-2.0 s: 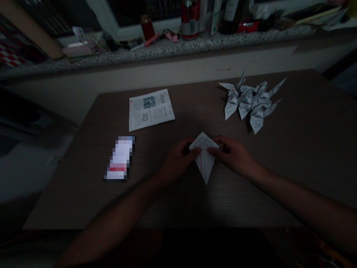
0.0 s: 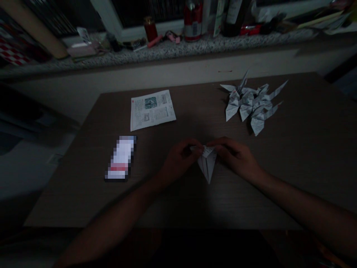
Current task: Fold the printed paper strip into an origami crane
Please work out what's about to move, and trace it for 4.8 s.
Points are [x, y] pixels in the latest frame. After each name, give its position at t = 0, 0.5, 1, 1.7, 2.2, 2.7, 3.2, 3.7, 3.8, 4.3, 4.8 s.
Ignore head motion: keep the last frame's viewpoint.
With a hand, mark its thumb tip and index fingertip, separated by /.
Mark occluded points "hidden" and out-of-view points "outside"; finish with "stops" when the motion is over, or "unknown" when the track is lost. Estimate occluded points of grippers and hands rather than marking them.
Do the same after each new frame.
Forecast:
right hand: [213, 147]/[207, 147] [206, 154]/[205, 153] [206, 152]/[206, 155] [207, 152]/[207, 154] [207, 153]/[207, 156] [209, 150]/[209, 153] [209, 150]/[209, 154] [207, 152]/[206, 154] [208, 150]/[206, 152] [207, 151]/[204, 154] [208, 152]/[206, 157]

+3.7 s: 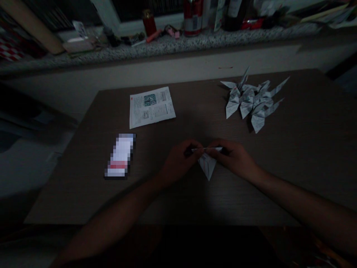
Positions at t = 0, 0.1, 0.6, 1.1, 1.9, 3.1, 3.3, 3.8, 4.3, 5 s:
partly folded printed paper: [208, 160] [206, 158] [205, 159] [203, 160] [206, 158] [204, 155] [204, 154] [205, 155] [203, 149] [204, 146]
left hand: [203, 150]/[202, 151] [202, 148]/[200, 149] [205, 151]/[202, 151] [203, 150]/[201, 151] [202, 148]/[200, 151] [196, 143]/[195, 147] [195, 143]/[194, 147] [197, 153]/[196, 151] [196, 154]/[198, 146] [199, 153]/[199, 136]
right hand: [207, 150]/[206, 152] [208, 147]/[206, 150] [207, 149]/[204, 152] [208, 150]/[205, 155] [210, 147]/[207, 150] [213, 143]/[213, 150] [212, 143]/[211, 148] [211, 143]/[210, 146] [211, 145]/[214, 143] [210, 147]/[204, 139]

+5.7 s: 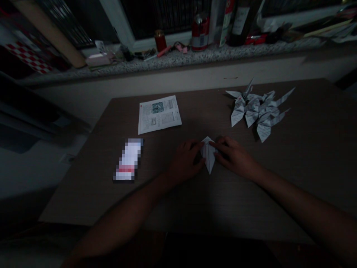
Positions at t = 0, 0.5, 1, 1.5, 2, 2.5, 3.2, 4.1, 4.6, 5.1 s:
left hand: [204, 160]/[205, 144] [199, 156]/[203, 149] [198, 158]/[204, 147] [197, 158]/[203, 147] [201, 164]/[210, 159] [208, 174]/[210, 164] [209, 174]/[210, 165] [205, 161]/[208, 158] [201, 163]/[206, 152] [198, 152]/[202, 151]
right hand: [216, 154]/[206, 144] [218, 154]/[206, 145] [217, 151]/[219, 152] [220, 158]/[218, 156] [220, 158]/[215, 159] [220, 174]/[215, 163] [220, 171]/[217, 169] [218, 164]/[210, 156] [220, 157]/[209, 149] [214, 155]/[210, 149]

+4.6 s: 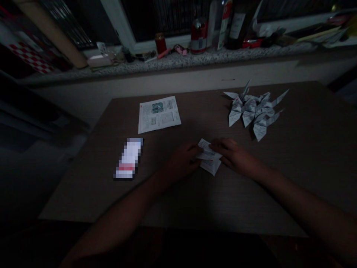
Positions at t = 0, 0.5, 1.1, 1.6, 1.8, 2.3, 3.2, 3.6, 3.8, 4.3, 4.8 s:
partly folded printed paper: [209, 157] [208, 156] [207, 148] [205, 143] [205, 145] [209, 152] [207, 155] [208, 155] [208, 155] [206, 153] [204, 159]
left hand: [200, 162]/[204, 151] [197, 151]/[201, 150] [196, 145]/[199, 143] [197, 143]/[197, 138] [197, 136]/[196, 127] [198, 143]/[198, 139] [202, 149]/[204, 142] [202, 148]/[201, 144] [203, 146]/[202, 144] [205, 153]/[207, 145] [203, 153]/[201, 152]
right hand: [218, 156]/[207, 148] [213, 153]/[208, 148] [209, 144]/[207, 141] [207, 144]/[206, 138] [208, 144]/[205, 139] [206, 148]/[203, 140] [212, 152]/[205, 146] [212, 151]/[208, 148] [212, 151]/[207, 148] stops

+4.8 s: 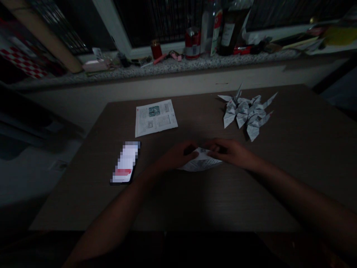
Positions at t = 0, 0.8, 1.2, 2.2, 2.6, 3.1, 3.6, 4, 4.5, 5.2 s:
partly folded printed paper: [201, 160] [198, 162] [199, 163] [203, 165] [206, 158] [213, 166] [214, 166] [216, 166] stops
left hand: [199, 154]/[198, 154] [196, 150]/[193, 154] [197, 151]/[194, 154] [204, 158]/[202, 154] [198, 156]/[199, 150] [202, 158]/[202, 154] [199, 151]/[199, 151] [196, 149]/[197, 148] [191, 144]/[197, 144] [197, 151]/[197, 154]
right hand: [208, 155]/[203, 148] [211, 151]/[210, 152] [214, 150]/[213, 154] [212, 155]/[215, 161] [215, 155]/[216, 159] [209, 160]/[215, 164] [210, 157]/[210, 160] [211, 160]/[212, 162] stops

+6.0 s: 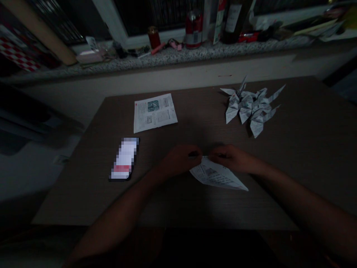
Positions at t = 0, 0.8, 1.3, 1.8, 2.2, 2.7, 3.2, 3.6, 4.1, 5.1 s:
partly folded printed paper: [215, 173] [213, 172] [207, 167] [207, 171] [205, 151] [207, 148] [207, 152] [204, 152] [204, 153] [207, 151]
left hand: [201, 159]/[202, 160] [201, 160]/[201, 161] [198, 156]/[198, 157] [202, 157]/[201, 157] [193, 144]/[191, 147] [195, 148]/[192, 151] [191, 145]/[193, 132] [190, 150]/[193, 144] [193, 150]/[193, 148] [197, 155]/[199, 147]
right hand: [208, 158]/[214, 166] [208, 159]/[207, 162] [211, 157]/[211, 159] [210, 156]/[209, 157] [214, 142]/[215, 143] [212, 148]/[209, 145] [212, 146]/[205, 142] [207, 143]/[203, 143] [206, 143]/[206, 141] [216, 150]/[208, 139]

